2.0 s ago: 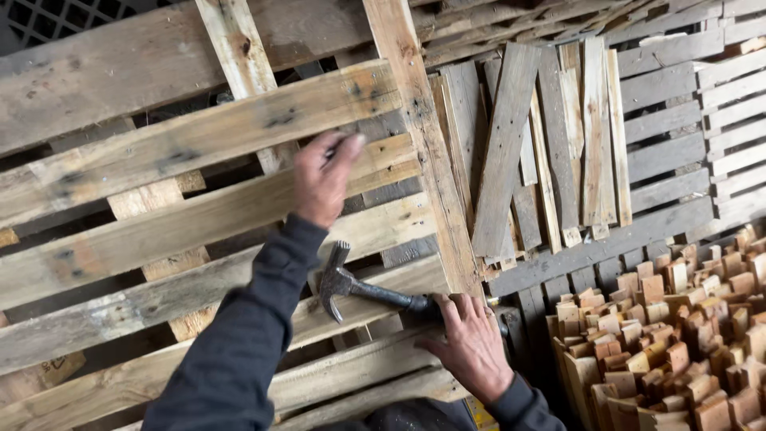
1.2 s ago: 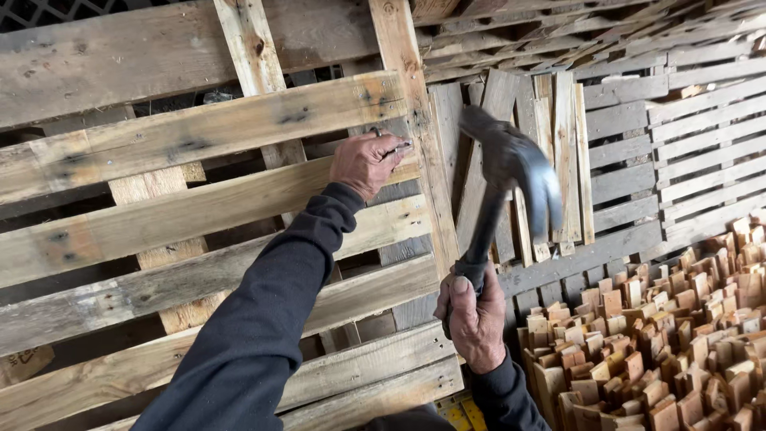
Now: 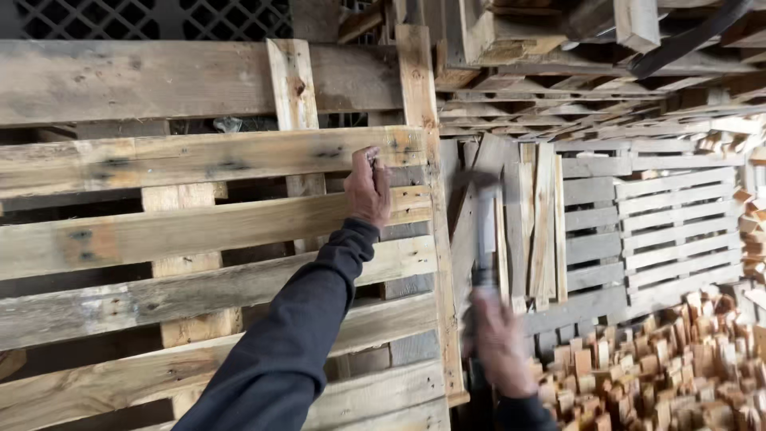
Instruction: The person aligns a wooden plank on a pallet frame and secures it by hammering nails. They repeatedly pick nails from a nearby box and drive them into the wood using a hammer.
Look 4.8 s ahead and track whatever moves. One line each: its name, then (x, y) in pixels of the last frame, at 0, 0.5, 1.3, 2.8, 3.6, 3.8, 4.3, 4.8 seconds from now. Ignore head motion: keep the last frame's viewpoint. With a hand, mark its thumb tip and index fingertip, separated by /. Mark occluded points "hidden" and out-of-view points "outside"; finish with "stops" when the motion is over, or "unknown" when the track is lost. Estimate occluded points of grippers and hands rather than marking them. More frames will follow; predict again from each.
claw hammer: (485, 239) (465, 245) (435, 267) (558, 271) (444, 275) (499, 280) (486, 357) (457, 396)
bunch of nails: (373, 159) (370, 161) (376, 216) (371, 185) (364, 173) (359, 166) (363, 303) (363, 291)
left hand: (378, 159)/(377, 154) (379, 154)/(376, 157) (370, 193)/(372, 209) (379, 179)/(372, 157) (368, 172)/(370, 160) (367, 161)/(369, 161) (371, 291)/(368, 296) (370, 298)/(361, 296)
right hand: (491, 302)/(477, 306) (455, 297)/(447, 304) (429, 304)/(425, 314) (519, 337)/(502, 340) (451, 307)/(446, 313) (468, 353)/(461, 359) (451, 417)/(443, 412) outside

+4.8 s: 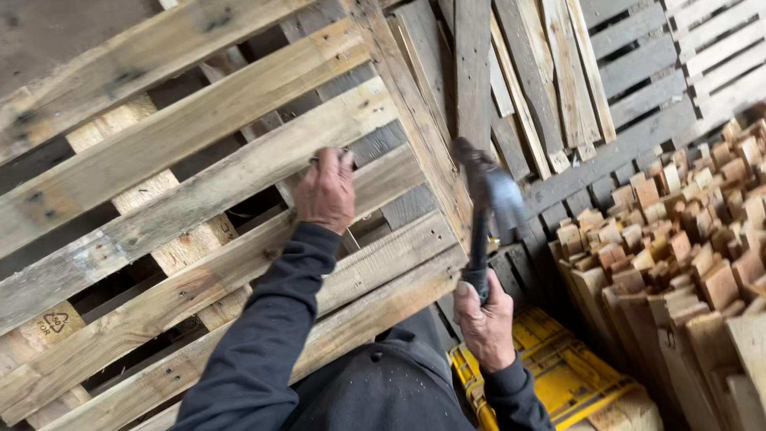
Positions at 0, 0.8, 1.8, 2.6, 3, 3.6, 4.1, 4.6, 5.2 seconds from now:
claw hammer: (481, 227) (414, 248) (422, 257) (452, 270) (421, 251) (420, 258) (377, 296) (376, 283) (376, 283)
bunch of nails: (339, 156) (340, 164) (340, 163) (340, 161) (343, 164) (345, 161) (283, 176) (266, 238) (249, 301)
pale wooden plank with nail holes: (227, 341) (227, 341) (227, 341) (227, 341) (227, 341) (227, 341) (227, 341) (265, 334) (269, 310)
left hand: (348, 159)/(340, 163) (344, 164)/(332, 170) (344, 164)/(334, 159) (346, 164)/(336, 160) (350, 165)/(340, 161) (350, 166)/(342, 160) (294, 171)/(285, 153) (267, 315)/(263, 306) (272, 299)/(263, 293)
right hand: (457, 279)/(460, 281) (417, 295)/(428, 295) (409, 289)/(383, 307) (423, 297)/(391, 309) (411, 277)/(378, 292) (405, 288)/(374, 299) (423, 329)/(427, 300) (434, 253)/(442, 231) (437, 225)/(440, 214)

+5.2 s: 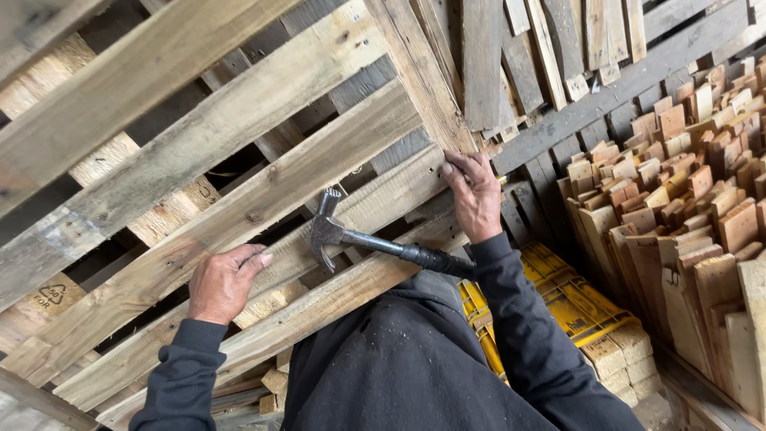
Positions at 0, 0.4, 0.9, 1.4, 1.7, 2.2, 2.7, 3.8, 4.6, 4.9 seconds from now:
claw hammer: (381, 245) (381, 245) (381, 245) (381, 245) (381, 245) (381, 245) (381, 245) (456, 229) (582, 307) (630, 252)
bunch of nails: (248, 260) (241, 254) (232, 247) (222, 238) (229, 233) (242, 223) (256, 212) (409, 141) (395, 129) (378, 123)
pale wooden plank with nail holes: (269, 268) (255, 280) (256, 278) (244, 283) stops
brownish wooden plank with knots: (221, 224) (221, 224) (221, 224) (218, 226) (213, 227) (206, 222) (200, 231) stops
left hand: (271, 257)/(262, 249) (311, 275)/(270, 229) (305, 272)/(264, 230) (257, 234)/(212, 192) (269, 235)/(219, 179) (271, 230)/(224, 179) (248, 184)/(261, 185) (431, 143)/(423, 137) (401, 127)/(409, 118) (385, 115)/(394, 108)
right hand: (445, 171)/(447, 157) (446, 167)/(445, 151) (438, 164)/(437, 151) (418, 119)/(426, 96) (414, 105)/(417, 97) (418, 106)/(419, 102) (432, 188)/(440, 167) (436, 275)/(445, 275) (480, 297)/(477, 291) (522, 316)/(508, 300)

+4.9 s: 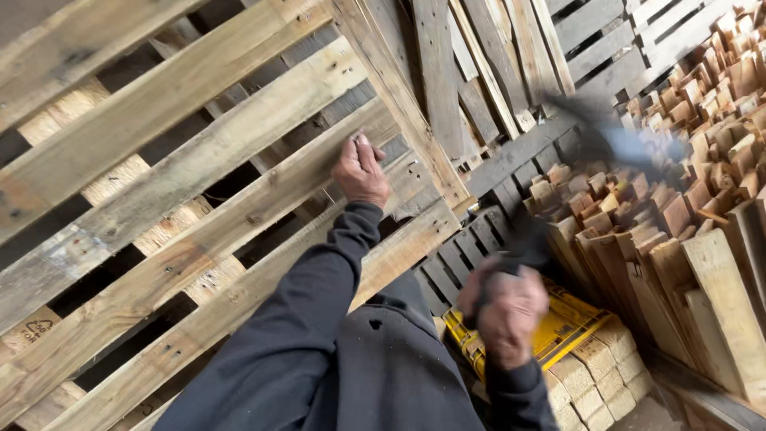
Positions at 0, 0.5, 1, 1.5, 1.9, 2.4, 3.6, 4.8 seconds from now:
claw hammer: (563, 192) (686, 273) (467, 187) (423, 182) (430, 175) (445, 144) (639, 140) (424, 175)
bunch of nails: (357, 144) (365, 139) (361, 134) (343, 118) (352, 115) (348, 115) (318, 123) (318, 112)
left hand: (363, 136)/(369, 132) (369, 138)/(374, 135) (366, 137)/(370, 128) (367, 111)/(361, 108) (365, 109)/(360, 103) (366, 113)/(365, 101) (368, 148)/(337, 113) (309, 103)/(316, 106)
right hand: (498, 277)/(485, 271) (607, 316)/(565, 266) (453, 250)/(450, 257) (422, 227)/(422, 241) (426, 229)/(425, 238) (440, 212)/(438, 216) (507, 213)/(490, 197) (428, 203)/(430, 218)

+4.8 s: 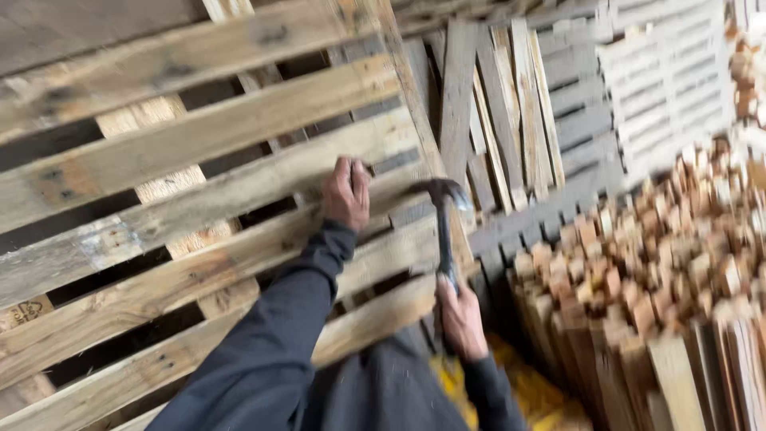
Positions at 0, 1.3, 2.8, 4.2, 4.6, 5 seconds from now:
claw hammer: (445, 245) (444, 253) (529, 259) (462, 297) (468, 318) outside
bunch of nails: (361, 170) (371, 213) (365, 167) (373, 197) (411, 242) (382, 229)
left hand: (357, 161)/(360, 164) (376, 191)/(377, 191) (369, 159)/(369, 157) (400, 195)/(396, 199) (425, 252)/(427, 241) (393, 229)/(398, 217)
right hand: (441, 269)/(438, 282) (430, 286)/(425, 296) (485, 313)/(473, 298) (441, 331)/(439, 340) (441, 364)/(438, 364) outside/(575, 409)

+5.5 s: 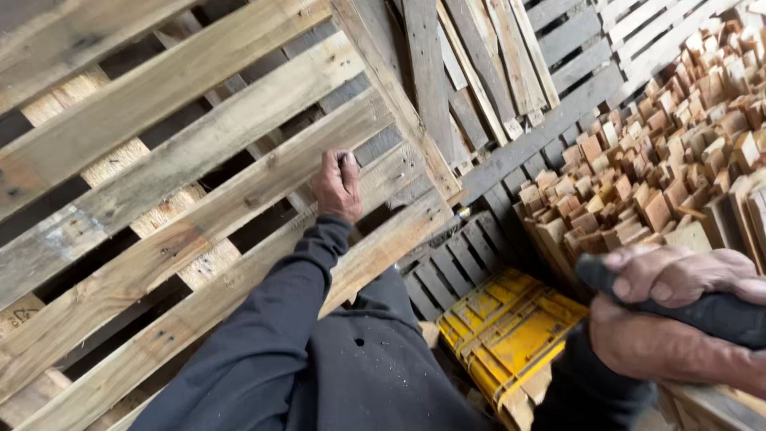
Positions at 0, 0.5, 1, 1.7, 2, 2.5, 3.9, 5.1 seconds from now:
claw hammer: (712, 314) (662, 352) (462, 245) (429, 268) (436, 273) (425, 284) (462, 253) (485, 234)
bunch of nails: (343, 160) (331, 156) (367, 208) (381, 245) (389, 251) (374, 260) (382, 215) (371, 190)
left hand: (351, 158)/(351, 162) (339, 145)/(345, 158) (360, 185)/(373, 182) (386, 229)/(394, 224) (391, 230)/(392, 231) (378, 237)/(386, 239) (391, 217)/(391, 208) (372, 188)/(372, 178)
right hand: (669, 329)/(621, 305) (533, 316)/(508, 291) (443, 289)/(437, 292) (416, 301)/(412, 312) (422, 313)/(413, 322) (412, 311)/(407, 320) (457, 292)/(454, 294) (494, 276)/(488, 284)

